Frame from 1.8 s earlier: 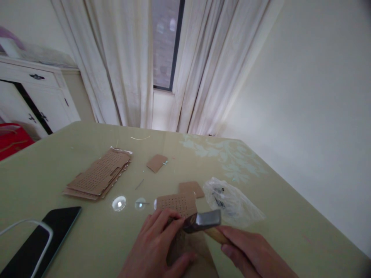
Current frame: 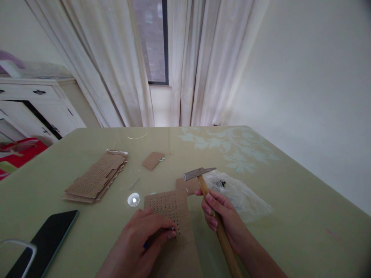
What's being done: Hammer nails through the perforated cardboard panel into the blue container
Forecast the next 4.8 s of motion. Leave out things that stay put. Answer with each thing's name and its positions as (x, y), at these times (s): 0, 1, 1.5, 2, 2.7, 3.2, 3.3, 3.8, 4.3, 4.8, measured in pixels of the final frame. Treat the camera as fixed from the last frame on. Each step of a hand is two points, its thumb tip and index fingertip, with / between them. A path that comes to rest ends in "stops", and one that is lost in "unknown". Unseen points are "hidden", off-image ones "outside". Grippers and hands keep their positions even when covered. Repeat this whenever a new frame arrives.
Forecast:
hammer with wooden handle: (213, 213) (235, 236) (213, 241) (214, 245) (221, 213) (221, 212) (219, 212) (217, 218) (216, 218) (219, 221)
steel nail: (174, 230) (179, 234) (177, 241) (176, 242) (173, 242) (173, 242) (173, 242) hidden hidden hidden
steel nail: (135, 184) (135, 184) (135, 184) (135, 184) (138, 186) (140, 188) (138, 189) (170, 230) (176, 237) (179, 237)
left hand: (173, 228)/(175, 235) (175, 232)/(180, 242) (175, 236)/(179, 247) (187, 264)/(185, 231) (134, 186)/(140, 180) (135, 189)/(138, 194) (134, 189)/(136, 194) (171, 236)/(171, 236) (176, 239)/(178, 240) (176, 237)/(181, 243)
right hand: (205, 193)/(200, 198) (229, 248)/(211, 233) (220, 255)/(208, 245) (216, 256)/(205, 238) (207, 190)/(202, 190) (212, 191)/(207, 193) (211, 192)/(205, 195) (206, 196)/(200, 199) (205, 197)/(197, 200) (208, 200)/(200, 203)

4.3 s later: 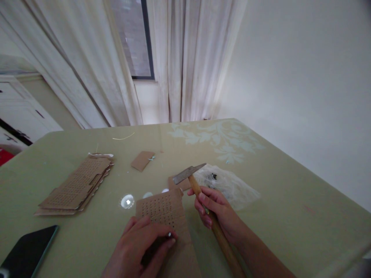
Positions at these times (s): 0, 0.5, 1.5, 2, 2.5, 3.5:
hammer with wooden handle: (209, 212) (212, 215) (213, 239) (213, 240) (221, 243) (207, 246)
steel nail: (170, 236) (173, 236) (177, 238) (179, 237) (181, 234) hidden
left hand: (170, 239)/(173, 240) (171, 237)/(175, 242) (171, 237)/(175, 246) (173, 235)/(179, 246) (176, 235)/(179, 245) (187, 253)/(182, 206)
right hand: (197, 193)/(190, 196) (200, 195)/(193, 199) (218, 247)/(218, 256) (216, 254)/(208, 244) (221, 260)/(208, 236) (213, 255)/(204, 242)

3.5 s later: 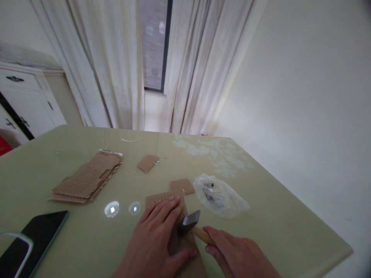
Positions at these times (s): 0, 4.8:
hammer with wooden handle: (206, 238) (206, 207)
perforated cardboard panel: (173, 236) (178, 208)
left hand: (187, 247)/(186, 205) (123, 198)/(123, 202)
right hand: (211, 244)/(203, 236) (186, 198)/(182, 193)

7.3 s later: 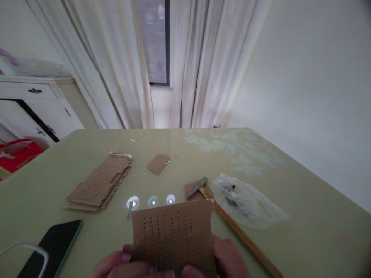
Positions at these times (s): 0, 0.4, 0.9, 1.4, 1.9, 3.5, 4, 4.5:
perforated cardboard panel: (180, 244) (180, 242) (198, 206) (205, 158) (201, 163) (182, 183) (192, 174) (189, 175)
blue perforated plastic container: (185, 270) (185, 270) (185, 270) (185, 270) (188, 247) (183, 230) stops

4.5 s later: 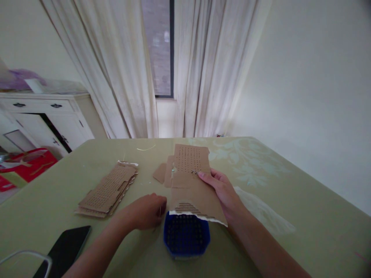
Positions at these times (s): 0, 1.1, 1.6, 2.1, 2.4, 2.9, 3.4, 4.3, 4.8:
perforated cardboard panel: (192, 183) (192, 183) (191, 183) (186, 185) (187, 190) (186, 207) (194, 190) (180, 196) (176, 202)
small bunch of steel nails: hidden (136, 212) hidden hidden hidden (145, 186) stops
left hand: (164, 218)/(163, 217) (132, 220)/(137, 206) unknown
right hand: (197, 173)/(192, 169) (196, 174)/(192, 171) (194, 175)/(191, 174) (192, 178)/(189, 176) (189, 180)/(188, 177) (190, 197)/(205, 210) (197, 177)/(194, 175) (192, 183)/(186, 177) (190, 189)/(184, 183)

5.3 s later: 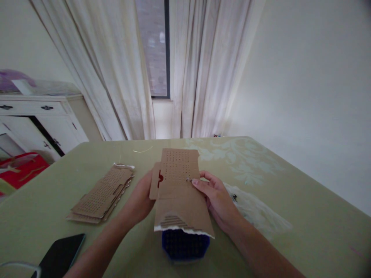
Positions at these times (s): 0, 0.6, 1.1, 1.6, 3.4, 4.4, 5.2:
perforated cardboard panel: (180, 191) (176, 201) (189, 179) (185, 203) (194, 228) (190, 205) (193, 206)
right hand: (190, 181)/(191, 179) (182, 192)/(183, 189) (199, 170)/(198, 171) (195, 195)/(195, 187) (204, 191)/(206, 184) (203, 188)/(205, 182) (196, 180)/(199, 184)

